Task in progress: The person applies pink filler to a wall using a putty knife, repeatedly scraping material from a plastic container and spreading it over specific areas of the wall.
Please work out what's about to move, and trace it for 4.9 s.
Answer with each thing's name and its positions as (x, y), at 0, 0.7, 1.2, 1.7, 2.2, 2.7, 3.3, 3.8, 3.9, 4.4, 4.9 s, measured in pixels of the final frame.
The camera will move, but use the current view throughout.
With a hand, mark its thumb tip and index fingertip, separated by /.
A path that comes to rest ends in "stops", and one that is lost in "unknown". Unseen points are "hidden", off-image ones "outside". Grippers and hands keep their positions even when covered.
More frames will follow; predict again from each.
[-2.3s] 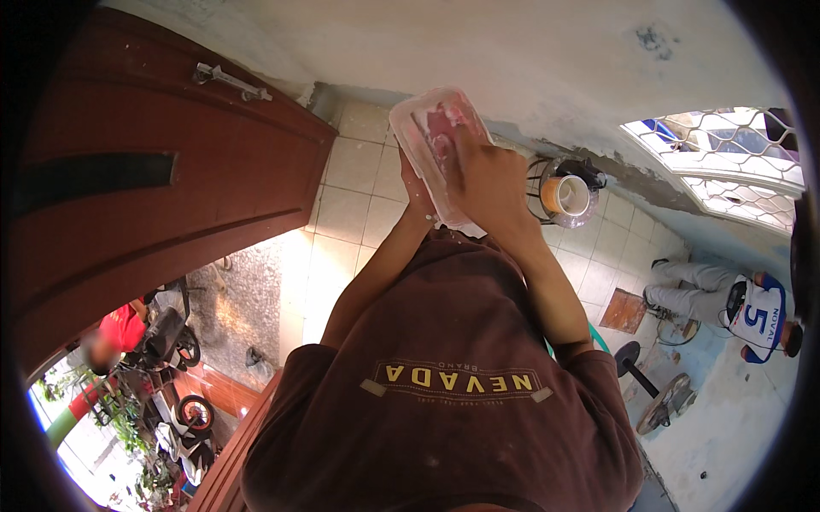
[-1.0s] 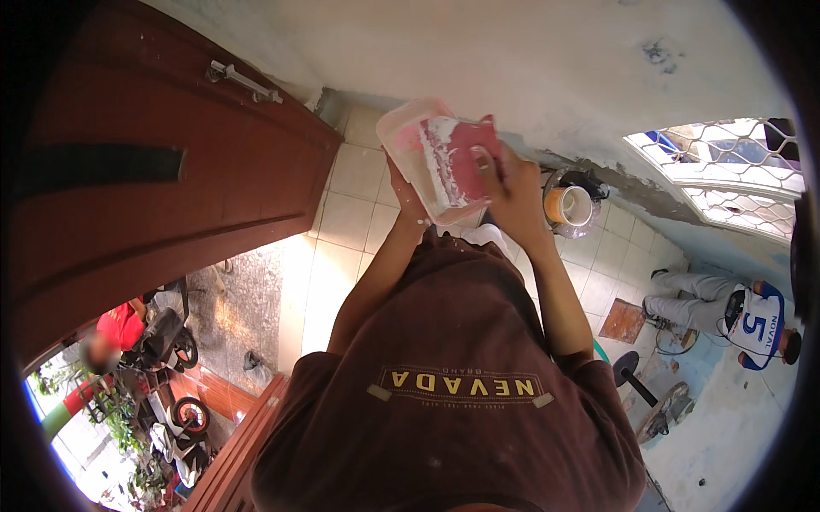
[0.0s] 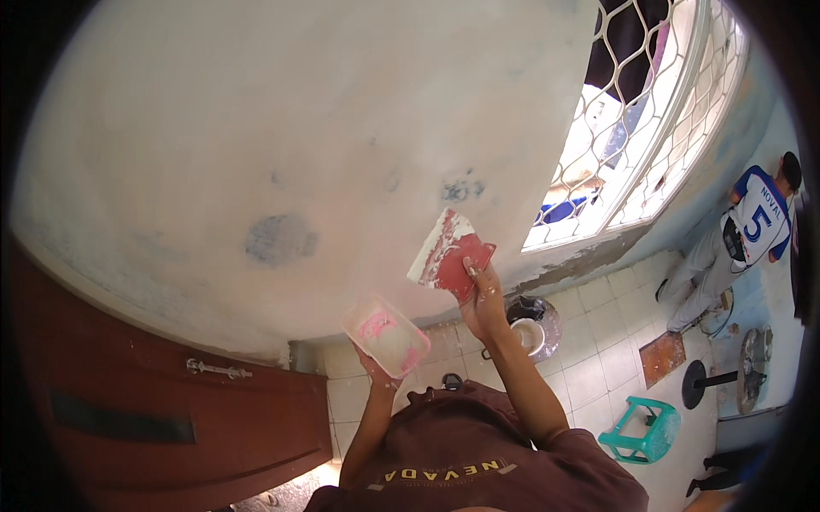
translucent pink plastic container: (387, 338) (380, 344) (368, 343) (397, 334) (400, 333) (396, 340) (390, 337) (391, 339) (387, 340) (380, 342) (377, 343)
red putty scraper: (451, 256) (427, 158) (502, 158) (418, 187) (373, 157) (421, 147) (423, 94) (546, 103) (503, 94) (472, 67) (420, 128)
left hand: (353, 334)/(371, 313) (350, 343)/(374, 324) (337, 336)/(364, 319) (369, 332)/(392, 317) (369, 329)/(394, 314) (362, 335)/(387, 319) (360, 335)/(384, 318) (359, 336)/(382, 319) (358, 337)/(380, 321) (348, 340)/(371, 319) (344, 339)/(366, 319)
right hand: (468, 260)/(462, 243) (440, 173)/(426, 143) (505, 185)/(504, 158) (429, 208)/(415, 181) (375, 188)/(366, 151) (416, 176)/(417, 143) (426, 126)/(420, 89) (521, 114)/(531, 90) (493, 103)/(507, 77) (457, 96)/(467, 57) (427, 141)/(428, 107)

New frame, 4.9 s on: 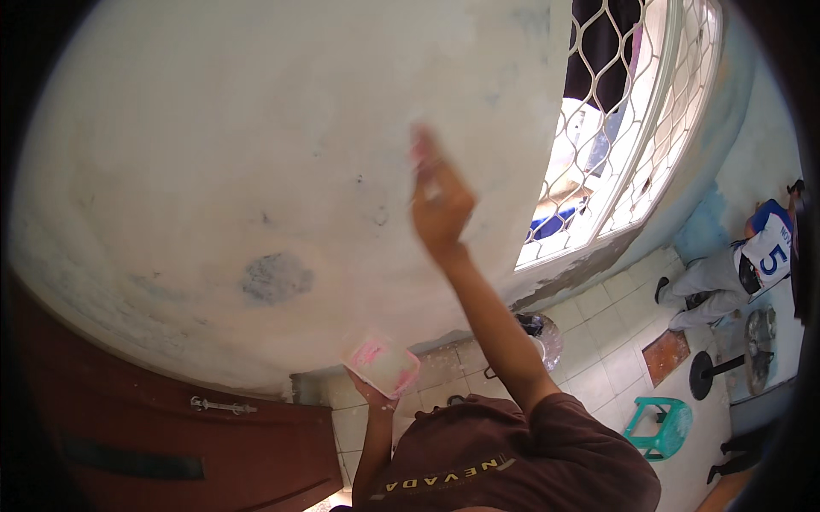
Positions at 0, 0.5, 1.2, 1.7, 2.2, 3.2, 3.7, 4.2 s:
translucent pink plastic container: (382, 365) (384, 353) (380, 363) (382, 358) (397, 362) (388, 366) (372, 367) (325, 379)
red putty scraper: (420, 147) (350, 150) (438, 136) (372, 196) (360, 203) (435, 35) (381, 187) (342, 293)
left hand: (348, 362)/(370, 341) (352, 356)/(375, 336) (345, 364)/(367, 342) (349, 361)/(375, 340) (359, 357)/(391, 342) (348, 365)/(375, 343) (334, 373)/(357, 349) (291, 378)/(314, 359)
right hand: (426, 159)/(427, 127) (360, 169)/(353, 131) (433, 140)/(443, 111) (395, 205)/(375, 182) (383, 221)/(352, 197) (469, 62)/(427, 36) (415, 189)/(368, 177) (363, 303)/(343, 289)

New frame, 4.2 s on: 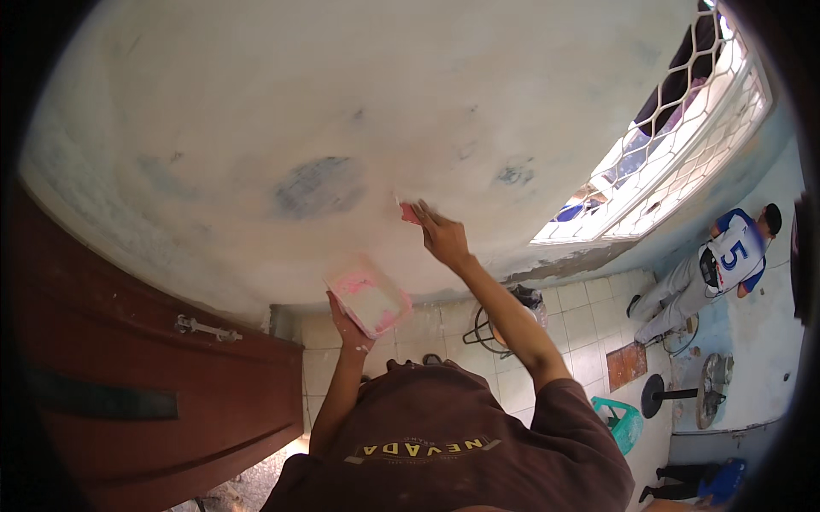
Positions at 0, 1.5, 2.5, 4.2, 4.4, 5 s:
translucent pink plastic container: (368, 297) (295, 341) (349, 299) (375, 302) (388, 300) (395, 303)
red putty scraper: (410, 210) (319, 335) (478, 83) (438, 128) (426, 158) (409, 172)
left hand: (329, 292)/(358, 274) (260, 333)/(291, 315) (316, 297)/(335, 277) (346, 290)/(371, 280) (357, 286)/(383, 277) (365, 300)/(385, 283)
right hand: (427, 225)/(413, 205) (324, 326)/(325, 314) (478, 112)/(483, 75) (435, 148)/(444, 116) (441, 175)/(437, 147) (411, 189)/(410, 160)

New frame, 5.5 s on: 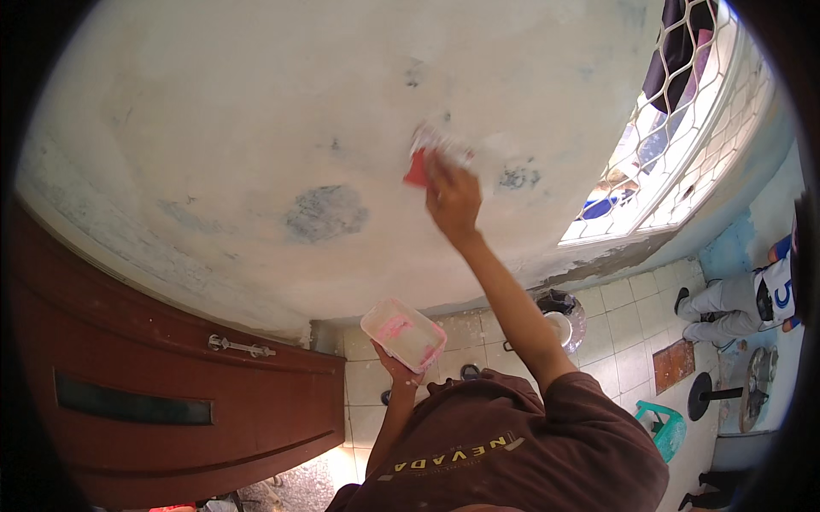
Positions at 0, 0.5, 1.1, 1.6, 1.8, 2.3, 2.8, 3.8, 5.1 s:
translucent pink plastic container: (404, 335) (406, 337) (404, 334) (415, 330) (410, 334) (403, 333) (413, 323) (413, 322) (406, 315)
red putty scraper: (433, 156) (514, 103) (493, 145) (462, 221) (516, 180) (496, 225) (525, 216) (504, 138) (490, 223)
left hand: (372, 336)/(393, 315) (371, 339)/(393, 319) (371, 336)/(393, 315) (381, 330)/(403, 311) (378, 333)/(400, 314) (371, 335)/(393, 312) (381, 323)/(403, 303) (380, 322)/(402, 303) (368, 307)/(391, 290)
right hand: (437, 186)/(428, 155) (508, 134)/(506, 99) (501, 166)/(489, 135) (475, 229)/(467, 212) (520, 189)/(516, 185) (515, 216)/(503, 212) (533, 208)/(522, 211) (519, 136)/(503, 128) (499, 222)/(500, 220)

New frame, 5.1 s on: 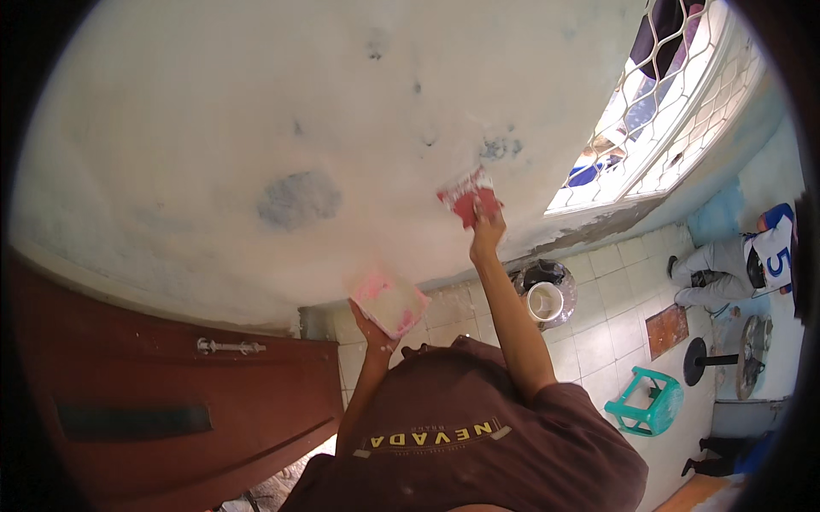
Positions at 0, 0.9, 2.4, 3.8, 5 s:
translucent pink plastic container: (389, 301) (355, 311) (406, 313) (391, 324) (287, 299)
red putty scraper: (470, 198) (503, 148) (487, 104) outside (284, 250)
left hand: (349, 296)/(372, 275) (327, 303)/(349, 290) (375, 314)/(397, 292) (358, 332)/(379, 306) (254, 305)/(278, 277)
right hand: (479, 197)/(480, 194) (483, 172)/(482, 144) (490, 134)/(489, 101) (468, 9)/outside (286, 243)/(295, 234)

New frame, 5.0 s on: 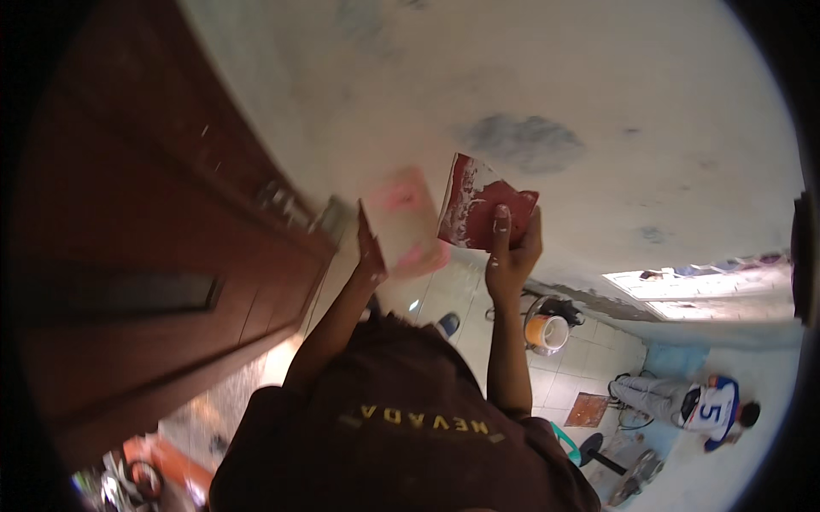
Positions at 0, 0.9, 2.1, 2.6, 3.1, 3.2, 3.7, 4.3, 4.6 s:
translucent pink plastic container: (404, 224) (363, 227) (436, 243) (470, 257) (481, 275) (484, 279) (499, 290) (494, 298) (481, 303)
red putty scraper: (484, 207) (363, 240) (568, 234) (762, 160) (758, 233) (778, 220) (686, 203) (636, 171) hidden
left hand: (363, 208)/(402, 194) (334, 229)/(371, 213) (406, 217)/(431, 213) (445, 239)/(466, 230) (459, 255)/(487, 249) (461, 260)/(488, 254) (475, 272)/(502, 265) (465, 284)/(496, 276) (450, 291)/(481, 279)
right hand: (499, 208)/(502, 201) (367, 245)/(376, 220) (590, 249)/(586, 227) (740, 183)/(761, 166) (741, 239)/(761, 228) (758, 231)/(778, 220) (688, 219)/(703, 201) (633, 189)/(639, 167) unknown

